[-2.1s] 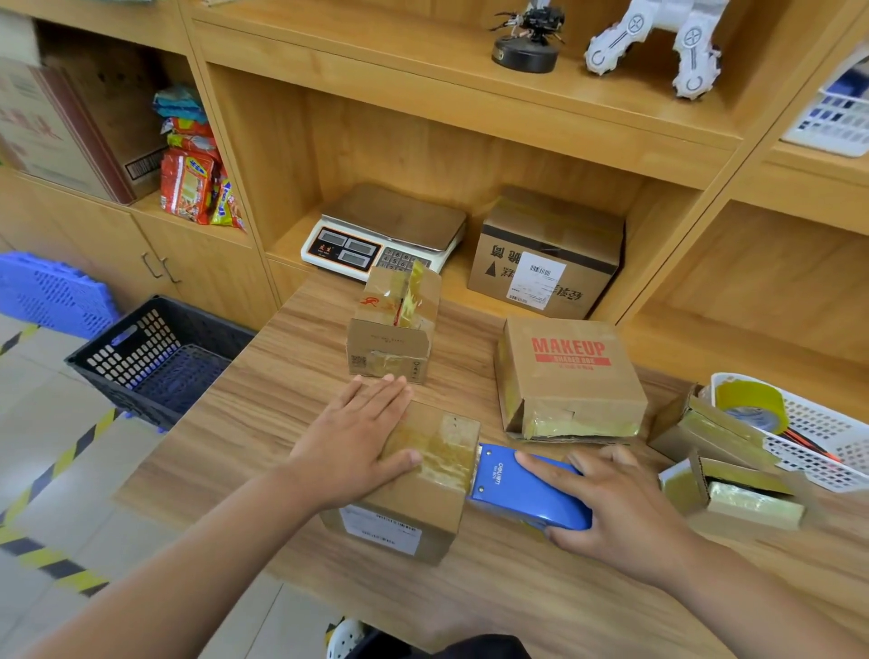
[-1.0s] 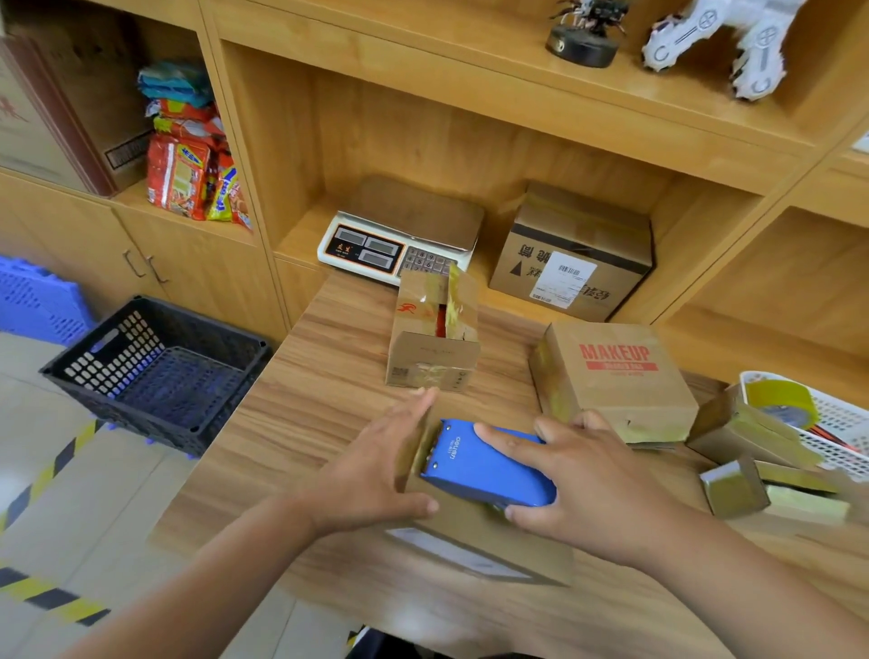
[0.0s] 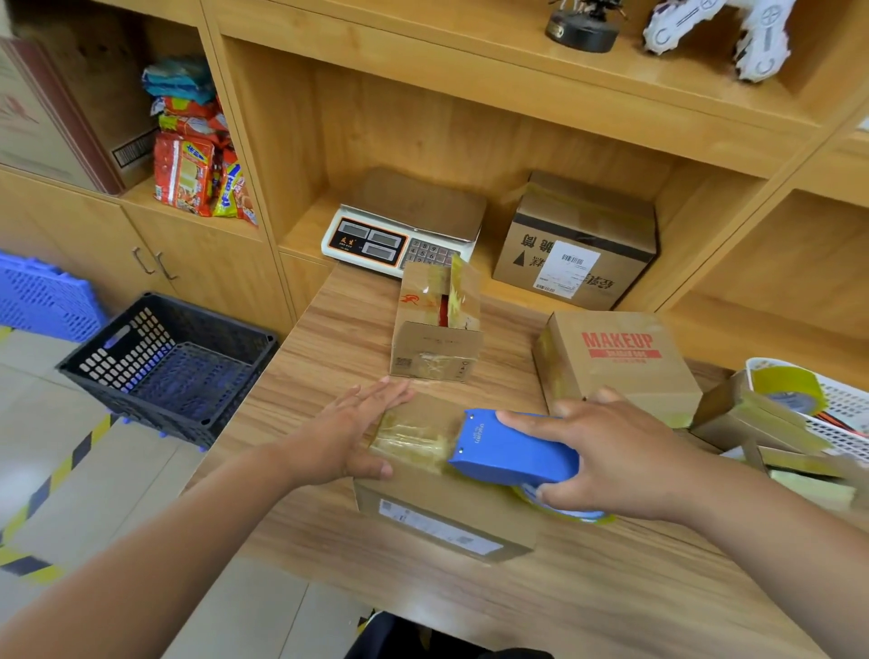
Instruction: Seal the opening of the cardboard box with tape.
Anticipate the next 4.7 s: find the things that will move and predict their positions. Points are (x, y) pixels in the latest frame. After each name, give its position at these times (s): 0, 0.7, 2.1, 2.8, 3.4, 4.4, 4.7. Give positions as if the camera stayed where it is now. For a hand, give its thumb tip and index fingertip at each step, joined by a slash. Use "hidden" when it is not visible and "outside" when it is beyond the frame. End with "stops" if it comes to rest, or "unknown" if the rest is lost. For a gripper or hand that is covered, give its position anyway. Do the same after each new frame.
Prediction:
taped cardboard box with white label: (437, 486) (458, 479) (409, 451) (502, 508) (478, 505) (499, 485) (505, 491)
blue tape dispenser: (519, 455) (692, 516) (532, 458) (592, 477) (500, 451) (776, 534) (763, 530)
left hand: (396, 475)/(412, 381) (395, 475)/(417, 388) (362, 390)/(373, 357) (445, 445)/(442, 411) (440, 495)/(455, 378) (446, 489)/(471, 396) (468, 498)/(476, 383)
right hand: (522, 488)/(488, 405) (715, 564)/(670, 461) (539, 507)/(527, 425) (602, 525)/(574, 434) (506, 477)/(468, 391) (805, 593)/(757, 475) (758, 575)/(743, 485)

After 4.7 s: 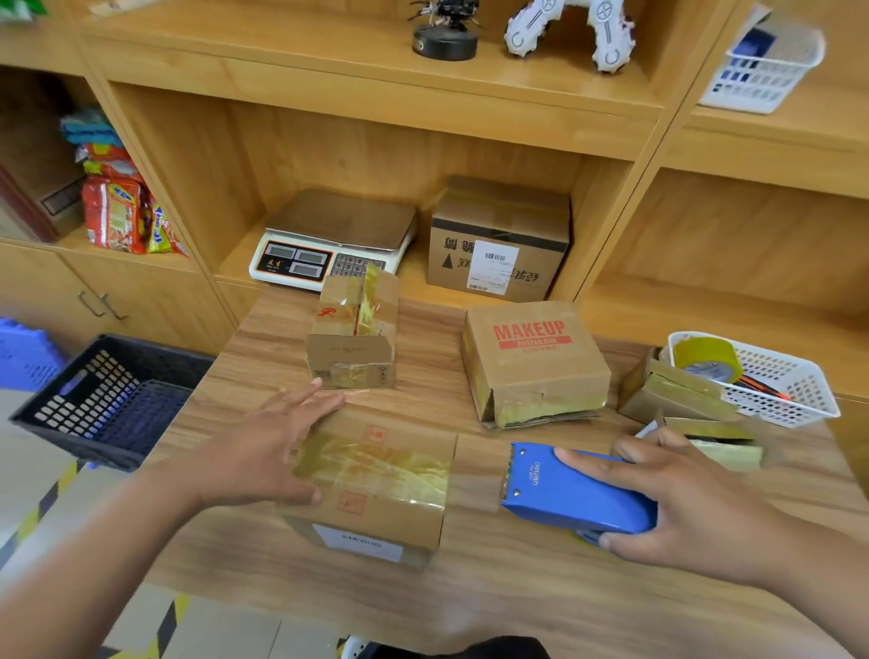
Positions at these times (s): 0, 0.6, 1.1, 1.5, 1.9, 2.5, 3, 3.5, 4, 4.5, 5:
taped cardboard box with white label: (373, 486) (361, 479) (359, 481) (363, 482) (377, 484) (371, 500) (370, 497) (377, 492) (376, 491) (376, 504) (366, 510)
blue tape dispenser: (578, 493) (578, 513) (549, 517) (519, 518) (524, 523) (609, 511) (608, 524) stops
left hand: (332, 498)/(346, 384) (470, 451)/(479, 448) (472, 468)/(469, 474) (473, 467)/(473, 475) (490, 466)/(488, 462) (472, 470)/(480, 484) (470, 469)/(475, 479) (436, 458)/(428, 404) (445, 469)/(426, 408) (431, 447)/(429, 415) (394, 491)/(385, 406)
right hand: (588, 538)/(560, 452) (599, 564)/(568, 472) (559, 550)/(521, 463) (527, 542)/(495, 468) (527, 536)/(513, 487) (640, 597)/(601, 517) (477, 477)/(475, 500) (463, 478)/(465, 509) (464, 483)/(479, 454) (425, 473)/(440, 420) (391, 506)/(412, 426)

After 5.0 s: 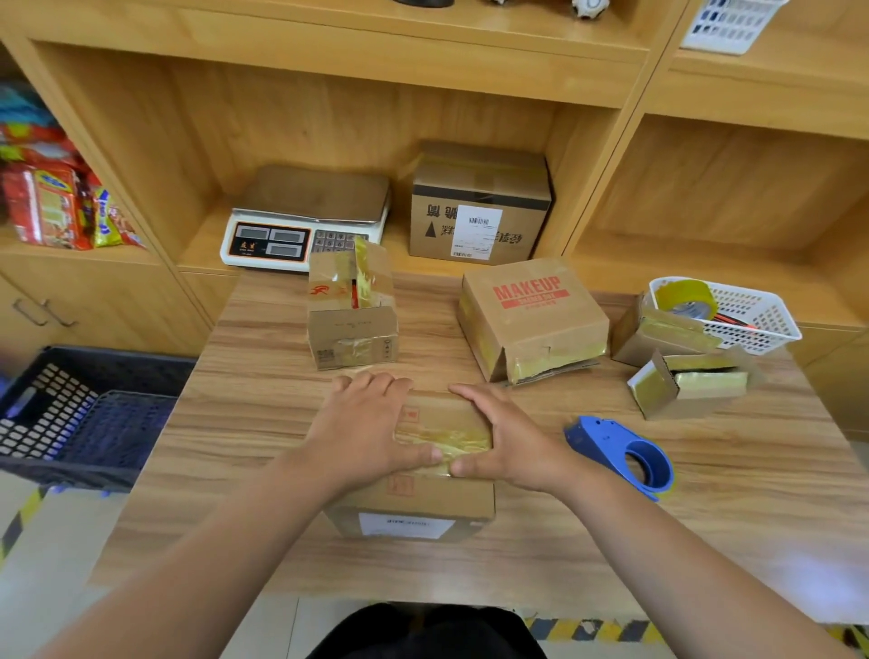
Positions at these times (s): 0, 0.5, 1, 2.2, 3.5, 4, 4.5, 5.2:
taped cardboard box with white label: (414, 473) (414, 472) (407, 471) (389, 470) (391, 468) (393, 465) (319, 457) (331, 464)
left hand: (445, 449)/(412, 372) (430, 418)/(410, 381) (399, 394)/(404, 370) (356, 396)/(372, 382) (356, 398)/(364, 382) (354, 397)/(366, 381) (252, 402)/(278, 376) (250, 444)/(286, 437)
right hand: (440, 465)/(443, 387) (430, 423)/(440, 392) (424, 407)/(439, 396) (364, 422)/(400, 399) (334, 437)/(375, 392) (378, 391)/(376, 383) (363, 486)/(387, 362) (339, 518)/(349, 373)

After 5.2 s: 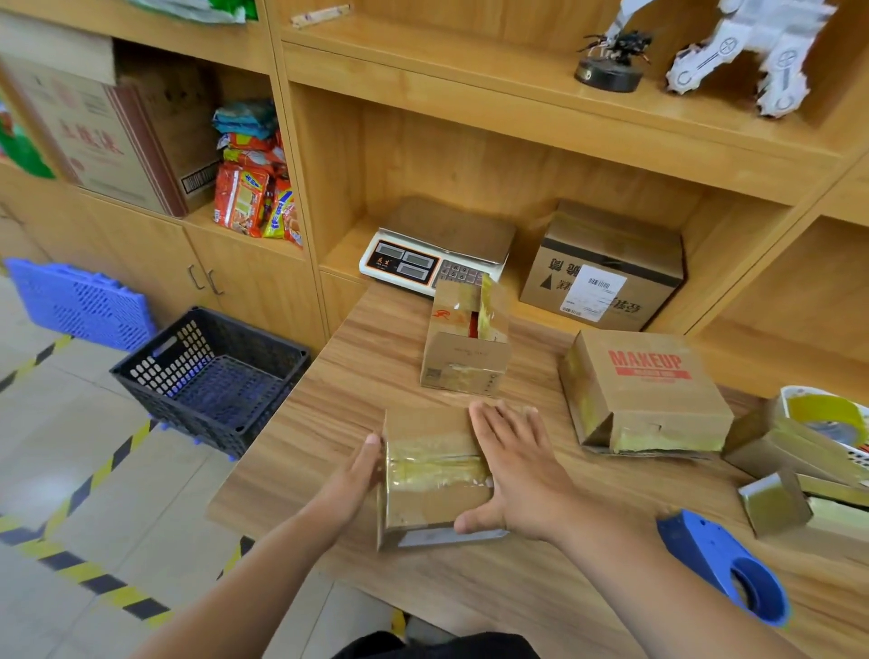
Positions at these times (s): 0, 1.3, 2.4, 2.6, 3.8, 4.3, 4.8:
taped cardboard box with white label: (441, 476) (478, 470) (482, 470) (485, 469) (478, 473) (470, 471) (481, 465)
left hand: (375, 435)/(399, 439) (437, 426)/(421, 402) (473, 435)/(458, 390) (468, 431)/(457, 391) (458, 432)/(455, 384) (421, 425)/(407, 413) (403, 414)/(411, 434)
right hand: (447, 528)/(478, 397) (449, 420)/(513, 378) (543, 436)/(542, 463) (554, 436)/(544, 467) (490, 426)/(521, 386) (527, 429)/(564, 394) (553, 450)/(555, 470)

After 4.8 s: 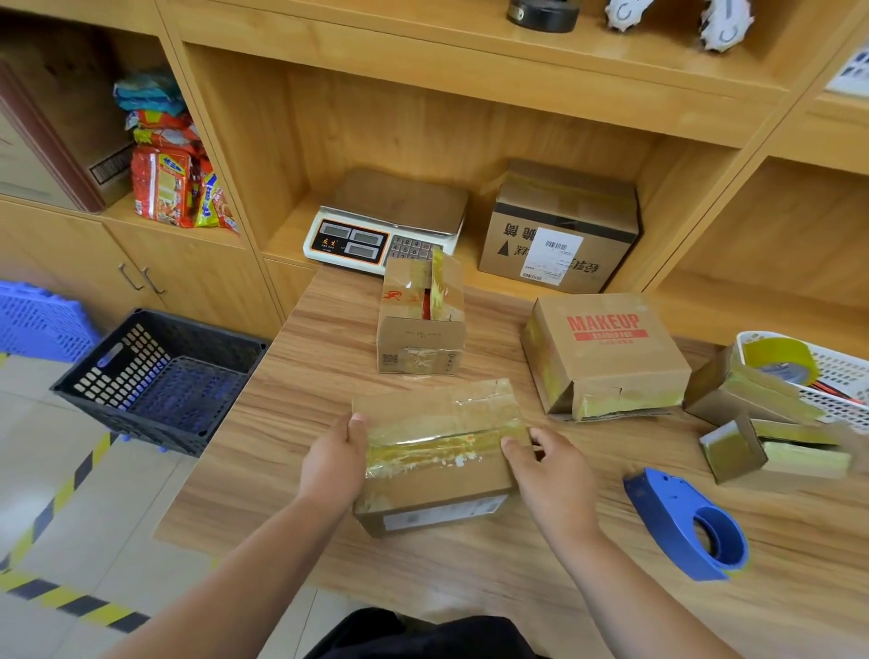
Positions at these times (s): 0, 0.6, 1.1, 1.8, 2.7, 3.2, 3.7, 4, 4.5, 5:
taped cardboard box with white label: (437, 455) (466, 427) (467, 425) (465, 425) (466, 413) (464, 417) stops
left hand: (350, 412)/(364, 430) (440, 418)/(418, 350) (464, 471)/(463, 370) (465, 440)/(479, 328) (489, 359)/(491, 340) (473, 326)/(487, 335) (480, 332)/(482, 338) (476, 330)/(482, 337) (485, 365)/(481, 329) (463, 457)/(471, 351)
right hand: (509, 433)/(513, 452) (465, 451)/(464, 422) (462, 467)/(513, 343) (475, 381)/(500, 332) (493, 343)/(496, 350) (471, 370)/(488, 350) (492, 332)/(512, 361) (484, 373)/(496, 335) (458, 458)/(511, 345) (457, 428)/(502, 340)

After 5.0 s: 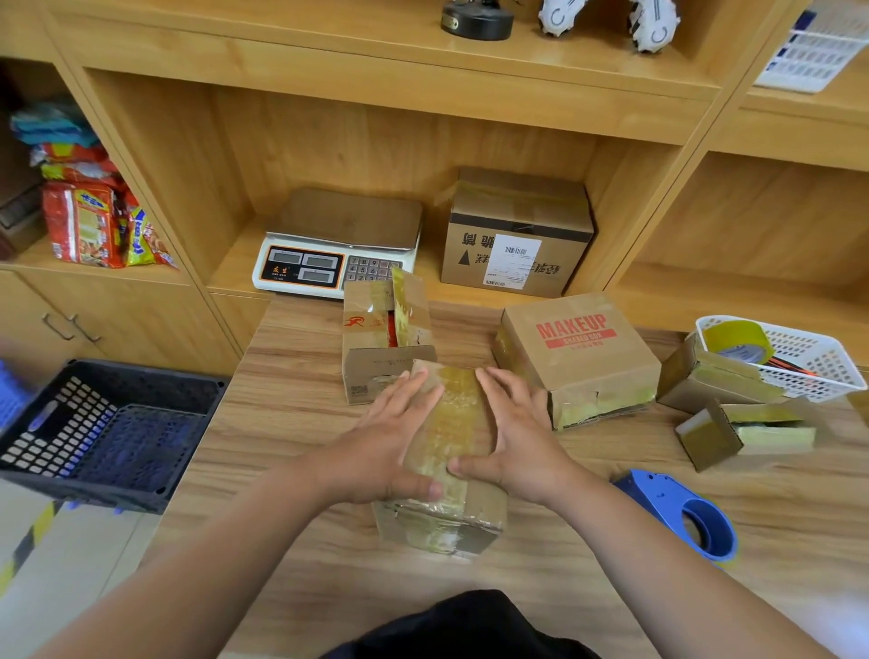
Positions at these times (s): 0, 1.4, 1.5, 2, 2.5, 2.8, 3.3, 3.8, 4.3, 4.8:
taped cardboard box with white label: (445, 459) (446, 453) (446, 452) (448, 451) (459, 456) (449, 485) (441, 538) (442, 557) (445, 521) (448, 517)
left hand: (449, 498)/(444, 380) (465, 381)/(467, 355) (465, 380)/(467, 357) (457, 376)/(460, 359) (457, 359)/(426, 346) (448, 386)/(415, 409) (431, 421)/(411, 435) (415, 535)/(388, 505) (427, 589)/(386, 495) (436, 578)/(424, 507)
right hand: (439, 467)/(475, 363) (470, 359)/(485, 378) (479, 356)/(494, 380) (492, 361)/(488, 376) (516, 373)/(499, 379) (509, 396)/(488, 416) (520, 446)/(497, 436) (488, 564)/(515, 486) (421, 579)/(501, 467) (434, 544)/(488, 457)

